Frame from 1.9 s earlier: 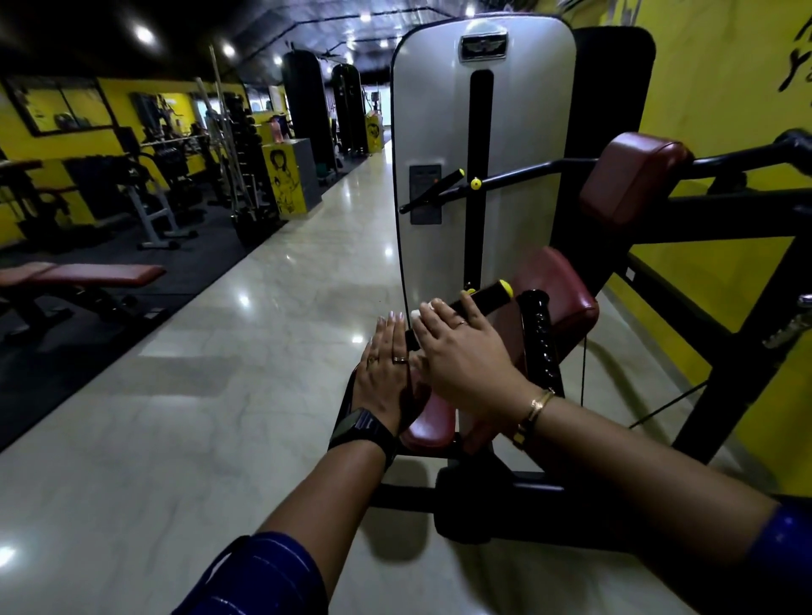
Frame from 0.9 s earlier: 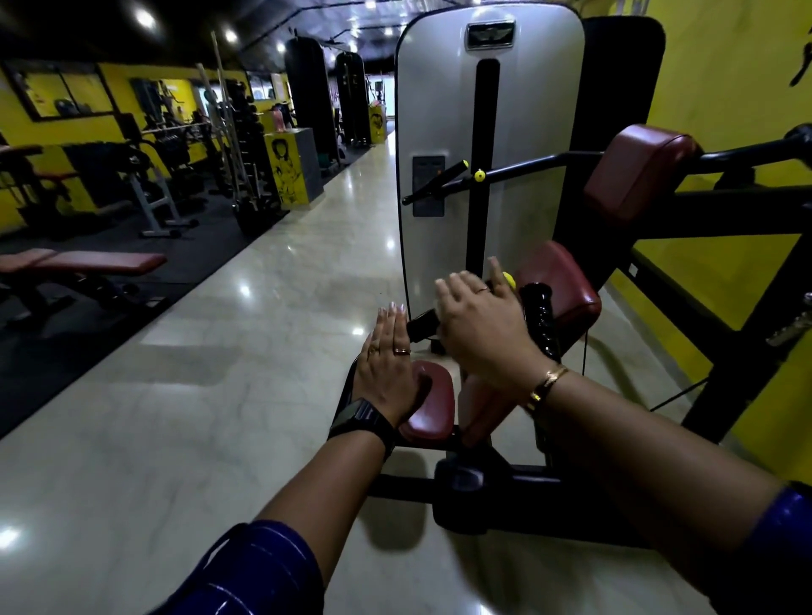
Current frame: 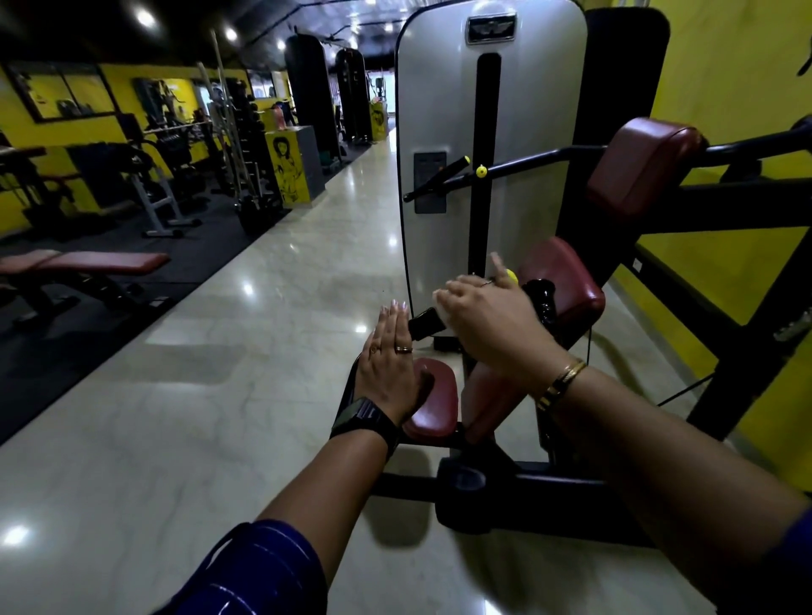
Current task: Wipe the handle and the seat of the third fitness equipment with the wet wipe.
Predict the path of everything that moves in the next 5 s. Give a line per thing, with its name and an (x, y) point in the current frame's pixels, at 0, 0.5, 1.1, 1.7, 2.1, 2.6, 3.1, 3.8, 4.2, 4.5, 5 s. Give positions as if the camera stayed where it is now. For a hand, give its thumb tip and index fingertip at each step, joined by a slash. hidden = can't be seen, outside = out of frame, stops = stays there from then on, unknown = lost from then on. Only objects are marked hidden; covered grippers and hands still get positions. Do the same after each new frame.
white wet wipe: hidden (467, 297) (480, 284) (484, 277) (487, 273) (490, 267) (492, 268) (465, 291) (442, 300) (466, 282) (486, 278)
right hand: (453, 306)/(442, 299) (477, 285)/(469, 281) (489, 293)/(486, 279) (448, 310)/(476, 257) (453, 315)/(486, 254) (464, 313)/(490, 271) (470, 291)/(495, 267) (430, 338)/(429, 279) (415, 345)/(408, 292) (473, 324)/(480, 287) (455, 298)/(450, 289)

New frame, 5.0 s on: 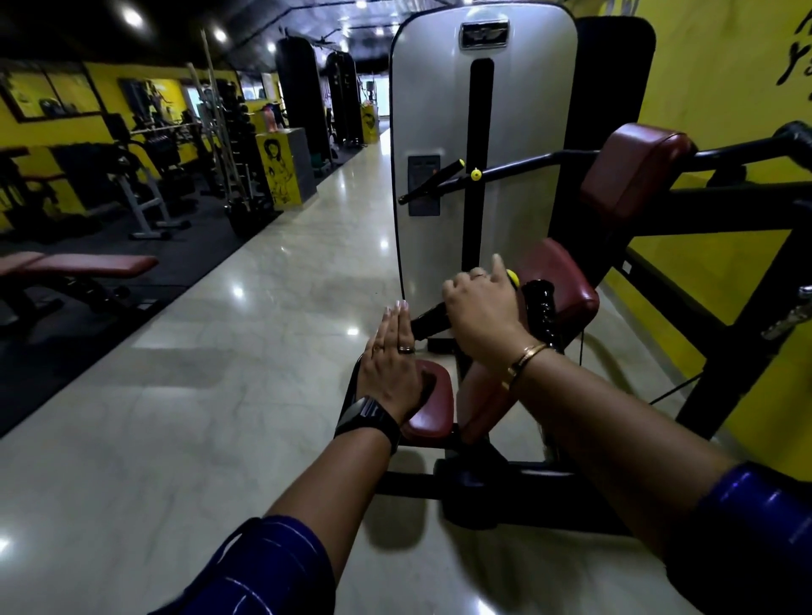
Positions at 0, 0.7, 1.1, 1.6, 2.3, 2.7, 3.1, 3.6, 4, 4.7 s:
white wet wipe: (488, 278) (517, 271) (415, 346) (496, 266) (465, 278) (448, 285) (452, 289) (457, 294) (606, 320) (538, 299)
left hand: (424, 389)/(400, 312) (423, 380)/(401, 308) (431, 361)/(402, 307) (425, 377)/(401, 313) (435, 367)/(403, 301) (430, 370)/(404, 313) (422, 361)/(402, 320) (419, 378)/(400, 311) (422, 370)/(400, 305) (508, 323)/(479, 254)
right hand: (457, 298)/(452, 289) (483, 294)/(498, 272) (411, 337)/(417, 337) (502, 270)/(497, 266) (421, 332)/(417, 303) (429, 326)/(445, 276) (400, 363)/(411, 335) (466, 314)/(455, 301) (630, 328)/(604, 301) (565, 309)/(534, 288)

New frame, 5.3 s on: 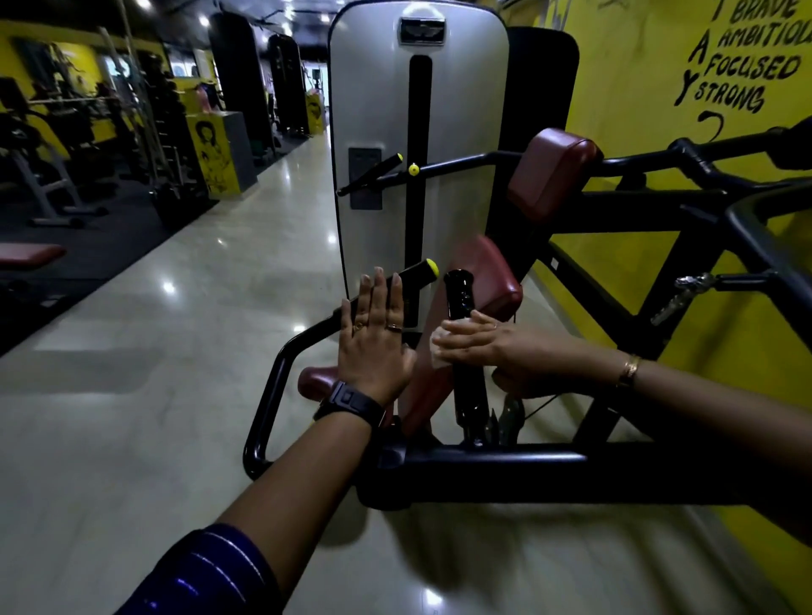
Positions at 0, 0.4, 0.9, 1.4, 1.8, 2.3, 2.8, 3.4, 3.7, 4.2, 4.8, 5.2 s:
white wet wipe: (440, 345) (444, 355) (441, 377) (440, 381) (431, 373) (448, 372) (448, 366) (456, 325) (458, 338) (452, 323) (461, 299) (455, 293)
left hand: (411, 343)/(391, 275) (410, 347)/(387, 279) (412, 346)/(388, 276) (416, 342)/(387, 275) (424, 342)/(392, 275) (421, 337)/(391, 273) (412, 337)/(387, 270) (424, 314)/(393, 260) (422, 316)/(391, 259) (424, 313)/(394, 258) (416, 318)/(395, 259) (415, 313)/(396, 257)
right hand: (495, 358)/(430, 349) (488, 382)/(442, 368) (487, 408)/(437, 389) (469, 412)/(425, 385) (457, 408)/(421, 387) (480, 410)/(436, 390) (468, 402)/(428, 381) (484, 367)/(443, 333) (463, 399)/(437, 339) (459, 381)/(434, 324) (454, 348)/(457, 292) (447, 332)/(451, 285)

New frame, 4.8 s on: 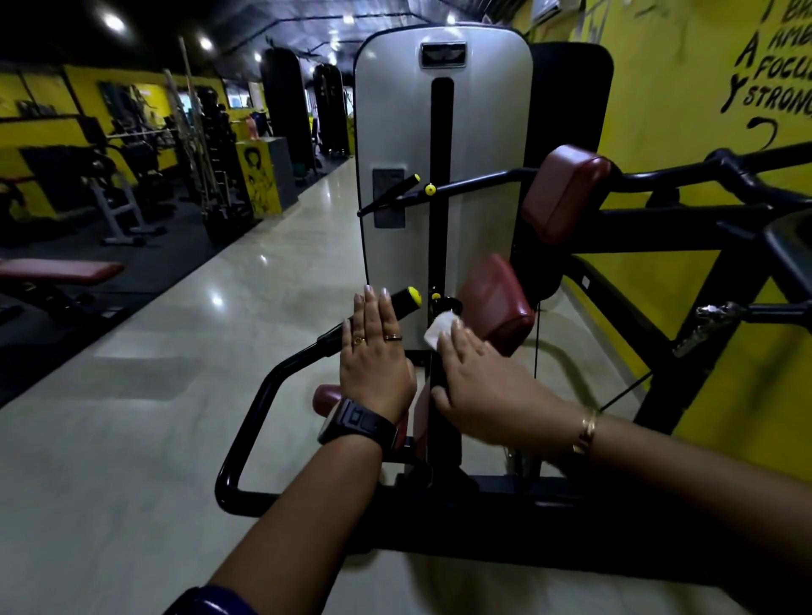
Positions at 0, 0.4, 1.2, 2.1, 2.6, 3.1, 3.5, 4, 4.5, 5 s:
white wet wipe: (440, 330) (436, 322) (430, 328) (438, 327) (436, 322) (433, 331) (434, 334) (438, 348) (438, 345) (436, 355)
left hand: (398, 346)/(372, 287) (397, 342)/(374, 286) (394, 342)/(374, 286) (394, 343)/(374, 288) (397, 345)/(375, 286) (409, 334)/(376, 283) (409, 339)/(377, 292) stops
right hand: (430, 381)/(439, 322) (424, 364)/(434, 313) (427, 353)/(431, 318) (416, 354)/(424, 310) (425, 352)/(426, 312) (431, 364)/(436, 319) (431, 357)/(433, 322) (430, 390)/(418, 350) (422, 400)/(409, 356) (444, 406)/(415, 376)

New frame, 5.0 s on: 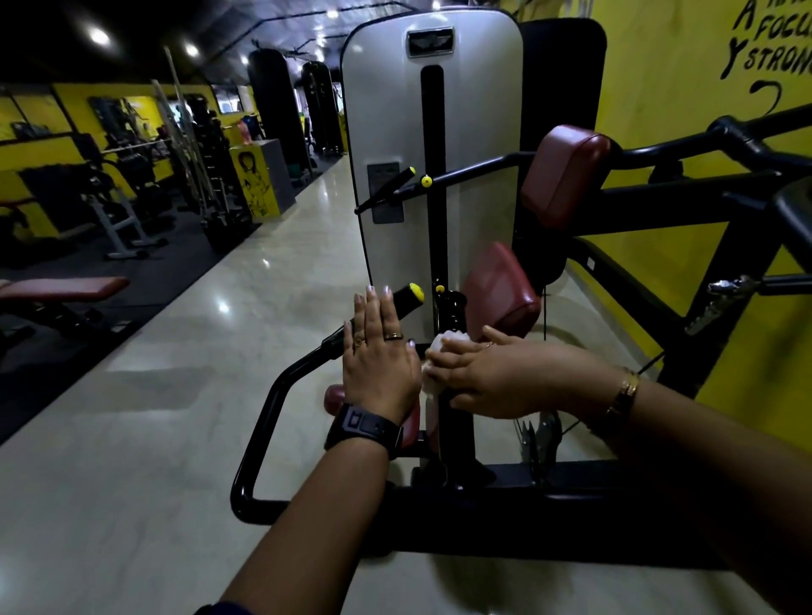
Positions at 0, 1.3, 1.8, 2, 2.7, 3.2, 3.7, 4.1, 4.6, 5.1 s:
white wet wipe: (443, 351) (444, 432) (443, 402) (446, 397) (443, 322) (447, 315) (460, 332) (467, 345) (463, 314) (446, 310)
right hand: (454, 403)/(422, 373) (487, 451)/(430, 444) (486, 434)/(426, 415) (490, 439)/(427, 417) (463, 356)/(429, 314) (449, 361)/(449, 307) (418, 377)/(453, 335) (437, 368)/(448, 348) (448, 329)/(453, 316) (428, 350)/(422, 309)

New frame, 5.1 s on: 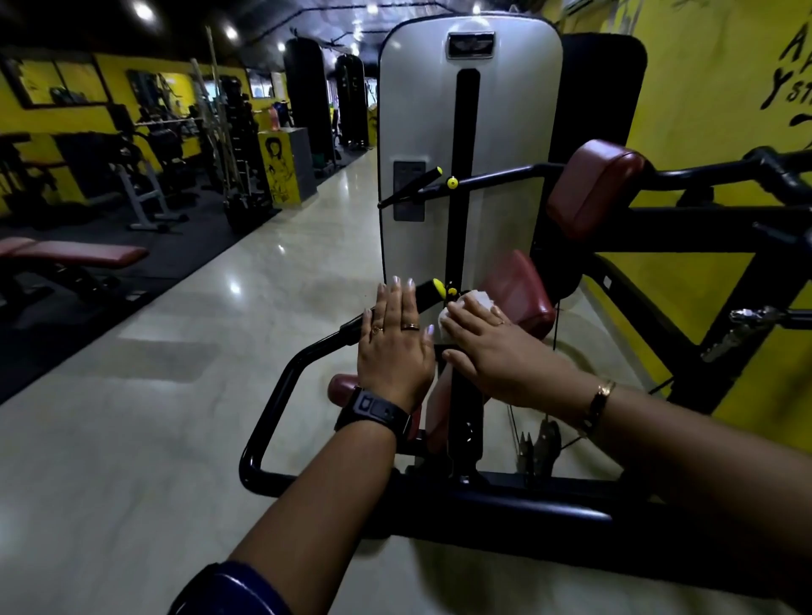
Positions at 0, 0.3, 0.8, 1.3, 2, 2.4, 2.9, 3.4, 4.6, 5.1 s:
white wet wipe: (467, 308) (466, 322) (455, 348) (462, 335) (452, 416) (454, 399) (464, 380) (466, 384) (467, 353) (463, 358)
right hand: (445, 346)/(442, 305) (444, 359)/(433, 349) (449, 382)/(434, 378) (449, 378)/(432, 369) (466, 436)/(440, 442) (467, 467)/(425, 419) (491, 404)/(453, 387) (487, 399)/(468, 389) (487, 371)/(475, 358) (470, 362)/(456, 360)

